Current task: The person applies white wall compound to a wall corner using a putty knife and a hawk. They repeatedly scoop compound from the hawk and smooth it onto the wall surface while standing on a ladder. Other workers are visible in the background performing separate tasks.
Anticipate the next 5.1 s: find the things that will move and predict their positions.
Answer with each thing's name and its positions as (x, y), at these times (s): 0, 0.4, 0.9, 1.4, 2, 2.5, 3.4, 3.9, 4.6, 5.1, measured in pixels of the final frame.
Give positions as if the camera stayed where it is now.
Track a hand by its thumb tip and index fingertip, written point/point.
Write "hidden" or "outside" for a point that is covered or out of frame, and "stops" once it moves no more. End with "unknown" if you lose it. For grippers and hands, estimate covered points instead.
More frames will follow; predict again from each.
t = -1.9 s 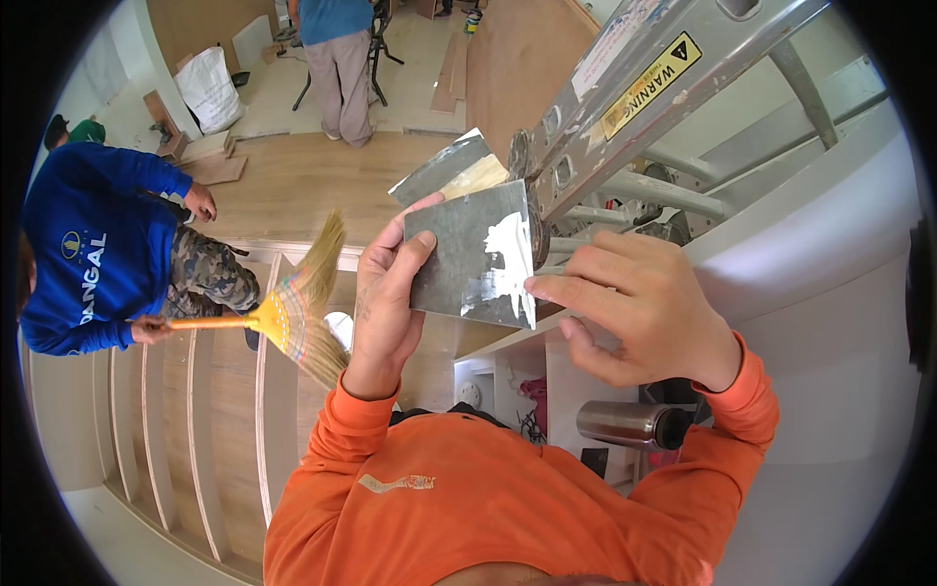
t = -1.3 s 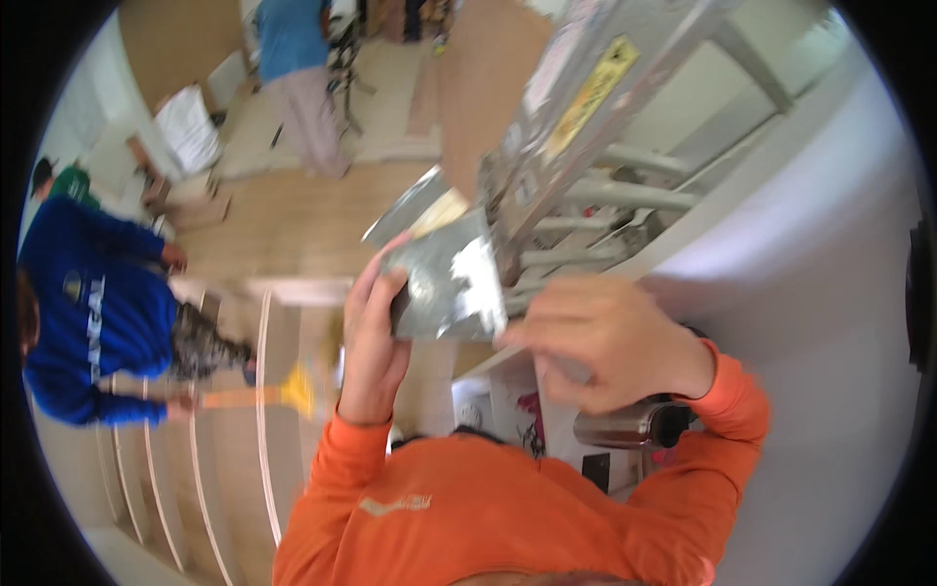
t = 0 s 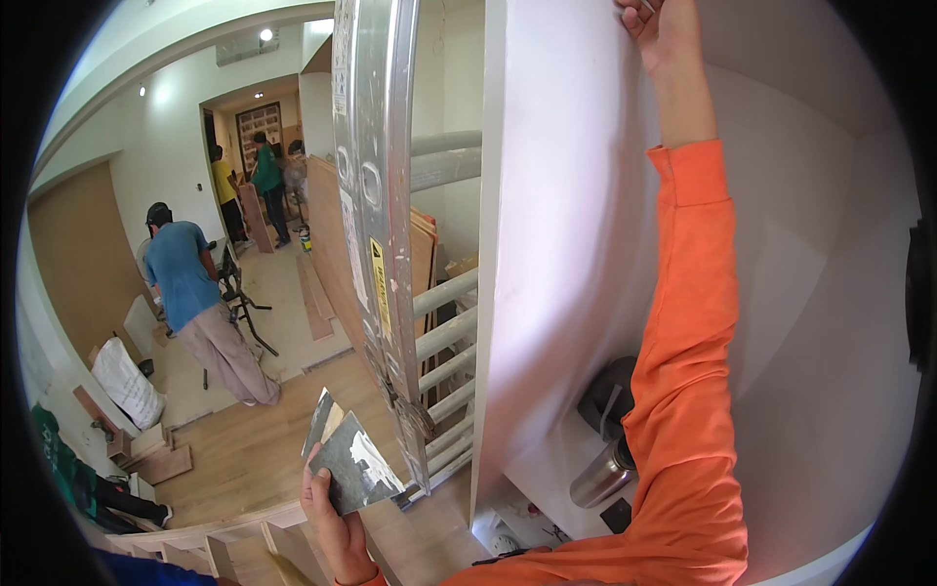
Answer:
right hand: outside outside outside/(666, 17) outside/(656, 6) outside outside outside/(650, 4) outside outside outside

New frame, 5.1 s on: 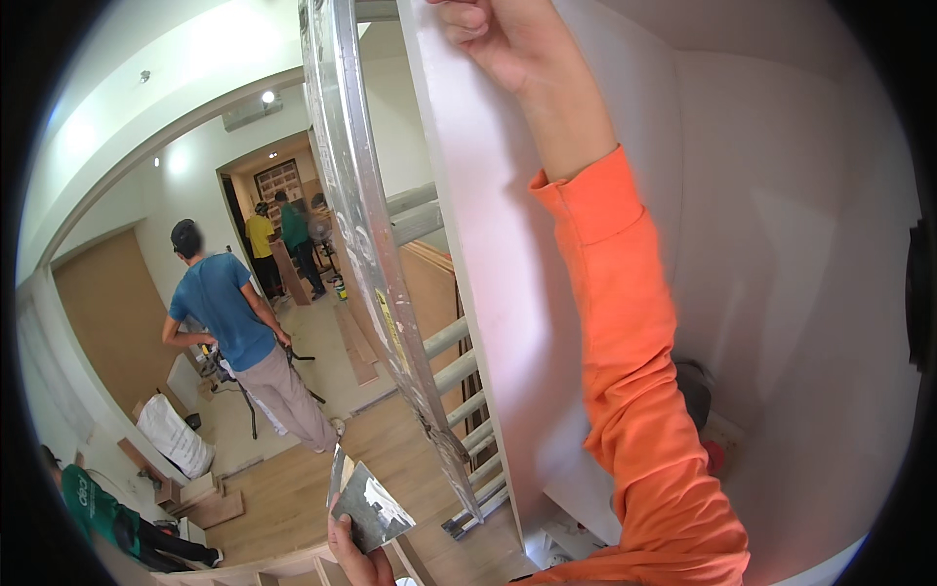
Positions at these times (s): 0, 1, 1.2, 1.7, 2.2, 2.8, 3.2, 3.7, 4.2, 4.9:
gray metal plate with white compound: (370, 510) (373, 512) (374, 510) (374, 513) (405, 512) (413, 491) (399, 471) (394, 460) (394, 460) (389, 466)
putty knife with wooden grip: (343, 470) (343, 471) (345, 474) (348, 476) (367, 467) (389, 456) (381, 433) (381, 423) (379, 422) (373, 429)
left hand: (341, 519)/(338, 494) (341, 518)/(341, 492) (343, 519)/(343, 493) (345, 520)/(344, 496) (354, 522)/(355, 506) (379, 494)/(382, 473) (368, 470)/(371, 450) (365, 456)/(372, 438) (366, 457)/(372, 440) (363, 463)/(369, 446)
right hand: outside outside outside (457, 46)/(426, 29) (395, 482)/(352, 458) outside outside outside outside outside

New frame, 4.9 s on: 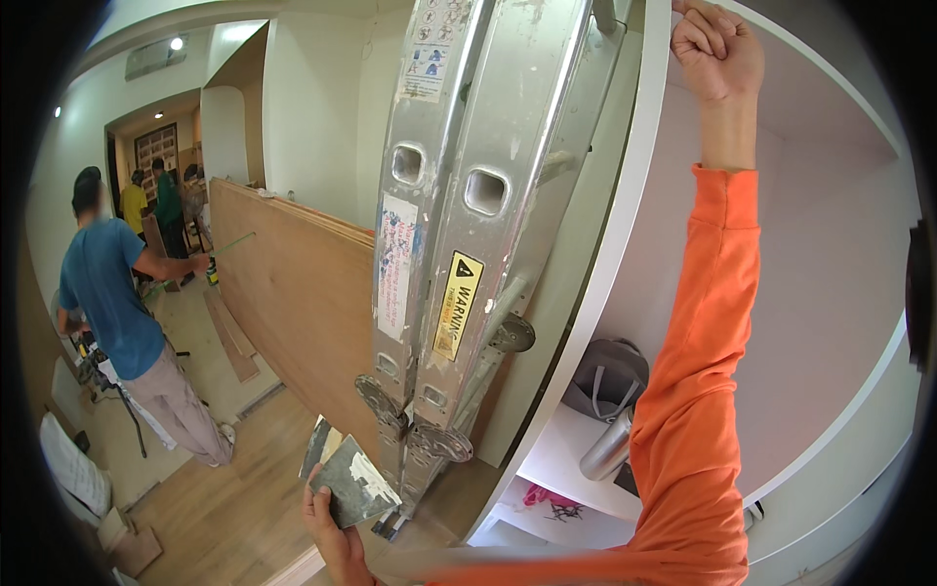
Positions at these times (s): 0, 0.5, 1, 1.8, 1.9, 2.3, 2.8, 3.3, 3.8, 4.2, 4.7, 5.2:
gray metal plate with white compound: (353, 485) (357, 490) (345, 483) (355, 492) (356, 491) (355, 489) (355, 490) (356, 490) (355, 493) (356, 491) (371, 514) (444, 527)
putty knife with wooden grip: (322, 444) (326, 450) (314, 438) (320, 450) (320, 450) (319, 449) (318, 451) (318, 450) (328, 453) (329, 448) (346, 470) (411, 482)
left hand: (324, 489)/(320, 465) (324, 493)/(320, 469) (314, 490)/(309, 464) (323, 496)/(315, 470) (322, 496)/(314, 471) (323, 495)/(315, 471) (325, 496)/(315, 473) (324, 496)/(315, 473) (323, 490)/(320, 468) (324, 488)/(322, 464) (342, 519)/(338, 492) (411, 534)/(402, 504)
right hand: (717, 11)/(725, 26) (822, 71)/(809, 21) (604, 446)/(629, 408) (669, 45)/(659, 33) (664, 43)/(653, 31) (670, 36)/(661, 30) (698, 21)/(694, 22) (714, 23)/(708, 30) (823, 368)/(834, 259) (623, 473)/(609, 463) (714, 560)/(728, 578) (613, 550)/(611, 547)

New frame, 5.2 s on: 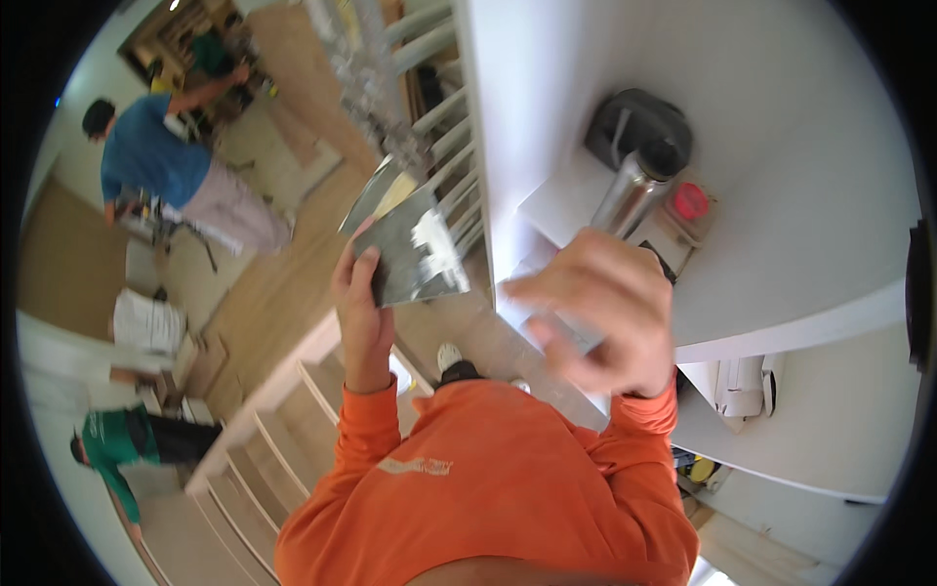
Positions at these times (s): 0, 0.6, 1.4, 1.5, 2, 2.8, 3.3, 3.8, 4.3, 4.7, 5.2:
gray metal plate with white compound: (411, 252) (453, 280) (454, 272) (452, 269) (415, 256) (378, 198) (385, 179) (387, 180) (385, 184) (384, 184) (375, 172)
putty knife with wooden grip: (381, 195) (420, 220) (421, 220) (418, 216) (377, 209) (346, 164) (355, 148) (356, 149) (353, 153) (352, 152) (340, 133)
left hand: (369, 252)/(374, 223) (421, 272)/(419, 244) (426, 267)/(423, 241) (425, 265)/(421, 240) (384, 257)/(379, 233) (345, 201)/(345, 183) (354, 181)/(355, 166) (356, 183)/(356, 168) (354, 188)/(353, 172) (354, 186)/(353, 172) (341, 178)/(340, 159)
right hand: (542, 306)/(525, 288) (528, 310)/(516, 284) (517, 301)/(504, 277) (515, 303)/(505, 279) (661, 40)/(642, 13) unknown

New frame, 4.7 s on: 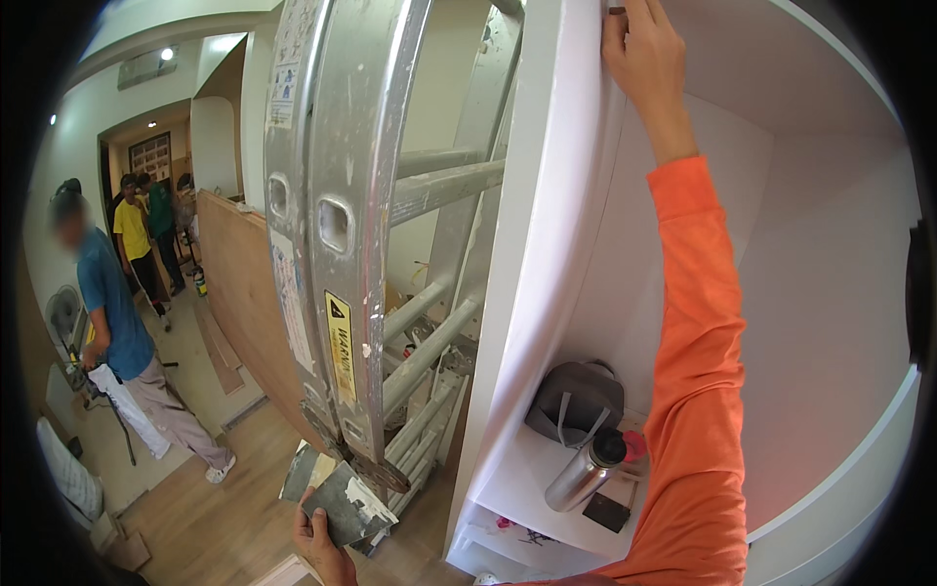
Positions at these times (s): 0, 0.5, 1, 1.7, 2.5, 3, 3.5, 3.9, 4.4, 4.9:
gray metal plate with white compound: (347, 507) (340, 503) (361, 539) (365, 544) (368, 546) (348, 572) (326, 548) (336, 534) (323, 535) (347, 540)
putty knife with wooden grip: (309, 470) (298, 457) (341, 484) (349, 485) (361, 484) (325, 511) (388, 492) (382, 524) (398, 534) (396, 564)
left hand: (317, 510)/(312, 490) (307, 508)/(299, 481) (328, 531)/(334, 504) (332, 529)/(339, 505) (335, 526)/(346, 503) (321, 564)/(323, 540) (300, 545)/(300, 529) (305, 531)/(306, 520) (291, 530)/(289, 517) (319, 526)/(326, 512)
right hand: (620, 11)/outside (696, 399)/(662, 319) (409, 557)/(388, 522) (419, 550)/(400, 531) (420, 532)/(397, 510) (381, 521)/(374, 515) (397, 509)/(402, 491) (401, 543)/(374, 527) (421, 553)/(398, 536) (394, 552)/(386, 528)

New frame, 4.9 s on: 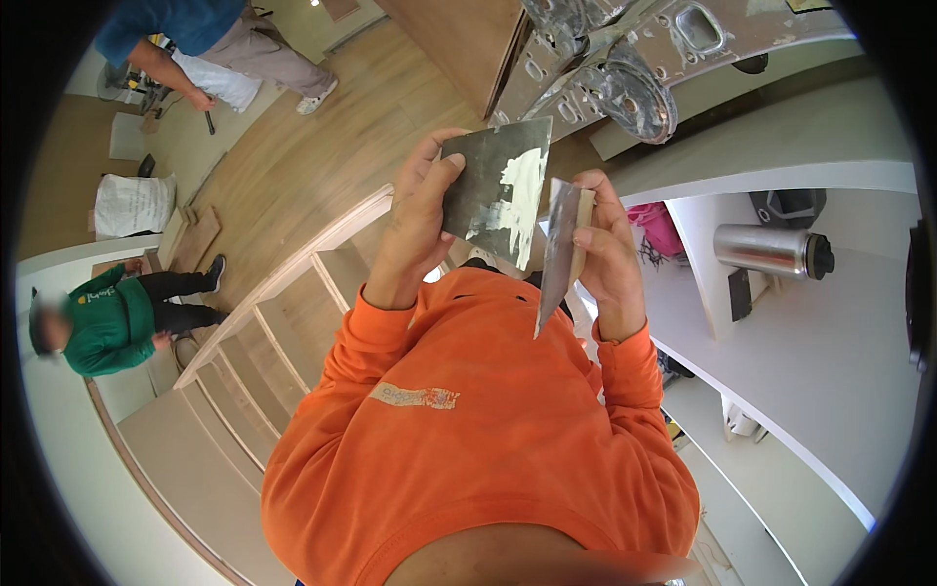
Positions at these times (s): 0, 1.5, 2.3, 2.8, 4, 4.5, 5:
gray metal plate with white compound: (496, 189) (395, 164) (353, 224) (326, 196) (538, 262) (548, 289) (554, 295)
putty knife with wooden grip: (562, 252) (283, 449) (292, 499) hidden (670, 335) (648, 306) (651, 300)
left hand: (458, 158)/(473, 135) (356, 153)/(363, 131) (310, 222)/(318, 196) (300, 207)/(289, 177) (510, 255)/(495, 232) (524, 281)/(507, 256) (530, 286)/(513, 260)
right hand: (570, 233)/(568, 186) (656, 399)/(668, 371) (413, 468)/(383, 435) (403, 403)/(380, 357) (687, 341)/(689, 340) (670, 313)/(671, 310) (673, 306)/(673, 306)

